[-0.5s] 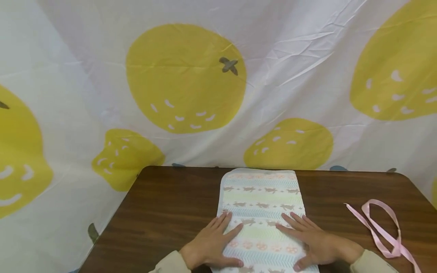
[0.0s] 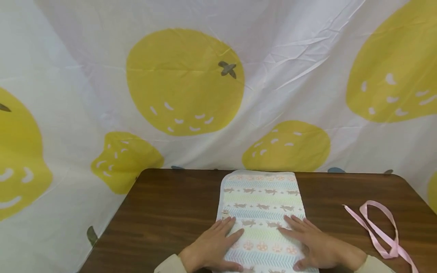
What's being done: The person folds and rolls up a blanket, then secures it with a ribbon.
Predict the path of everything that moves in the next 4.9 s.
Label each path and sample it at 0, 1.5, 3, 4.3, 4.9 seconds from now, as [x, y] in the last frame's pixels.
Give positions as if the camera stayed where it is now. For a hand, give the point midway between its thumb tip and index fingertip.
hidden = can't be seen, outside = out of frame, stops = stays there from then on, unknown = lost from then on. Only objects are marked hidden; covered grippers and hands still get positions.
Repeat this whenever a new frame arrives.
left hand: [244, 242] [242, 266] [235, 235] [237, 240] [243, 248]
right hand: [284, 241] [294, 267] [293, 247] [292, 252] [289, 253]

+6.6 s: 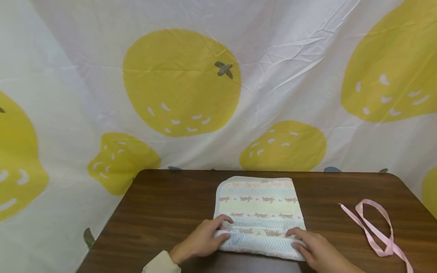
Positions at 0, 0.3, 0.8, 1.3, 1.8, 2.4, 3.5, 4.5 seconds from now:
left hand: [234, 225] [233, 222] [234, 221] [235, 222] [235, 222] [242, 233] [240, 227] [238, 214]
right hand: [287, 234] [286, 232] [286, 232] [287, 232] [286, 231] [283, 243] [284, 241] [280, 225]

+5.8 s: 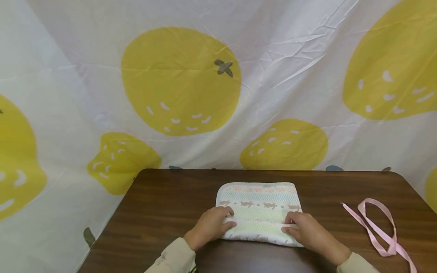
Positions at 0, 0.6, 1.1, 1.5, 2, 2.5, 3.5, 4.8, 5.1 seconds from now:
pastel patterned blanket: [259, 214] [259, 213] [259, 213] [259, 212] [258, 212] [258, 221] stops
left hand: [236, 214] [237, 215] [238, 225] [236, 222] [236, 221] [236, 222] [234, 212] [236, 216] [239, 219]
right hand: [282, 223] [283, 224] [281, 232] [283, 228] [283, 227] [283, 230] [281, 222] [280, 227] [276, 232]

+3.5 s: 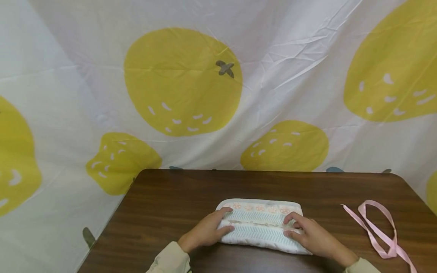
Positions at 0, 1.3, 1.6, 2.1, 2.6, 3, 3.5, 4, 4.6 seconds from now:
left hand: [235, 213] [236, 217] [239, 220] [237, 224] [238, 223] [239, 219] [238, 212] [237, 214] [246, 216]
right hand: [282, 223] [281, 228] [277, 233] [282, 232] [281, 229] [280, 225] [280, 218] [272, 222] [274, 222]

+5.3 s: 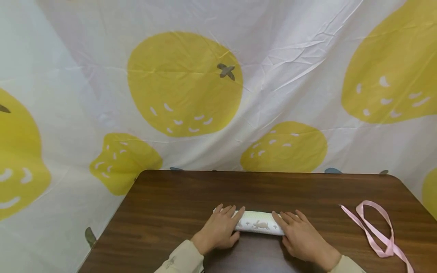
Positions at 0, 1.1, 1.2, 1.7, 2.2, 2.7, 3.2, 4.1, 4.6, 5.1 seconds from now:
pastel patterned blanket: [258, 222] [258, 216] [258, 215] [257, 197] [258, 199] [259, 201] stops
pink satin ribbon: [379, 234] [379, 234] [379, 234] [379, 234] [379, 234] [379, 234] [379, 234] [379, 234] [370, 229] [366, 230]
left hand: [243, 215] [240, 208] [240, 207] [241, 190] [244, 192] [251, 188] stops
right hand: [277, 219] [276, 211] [276, 209] [274, 192] [273, 192] [265, 196] [279, 199] [346, 194] [357, 199] [355, 205]

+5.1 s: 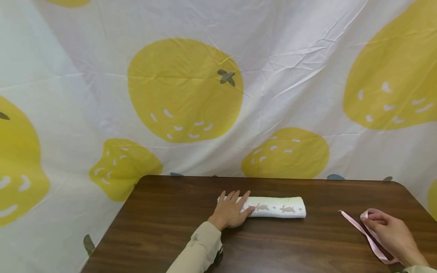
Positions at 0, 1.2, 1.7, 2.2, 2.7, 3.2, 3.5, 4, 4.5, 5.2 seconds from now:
pink satin ribbon: [371, 240] [366, 238] [352, 232] [333, 230] [311, 233] [295, 235] [290, 243] [281, 237] [283, 231] [278, 228]
left hand: [252, 195] [252, 195] [252, 195] [254, 195] [265, 197] [277, 202] [276, 210] [271, 214] [262, 216] [241, 222]
right hand: [359, 212] [350, 206] [338, 196] [313, 189] [292, 196] [281, 206] [281, 209] [284, 210] [291, 211] [311, 218]

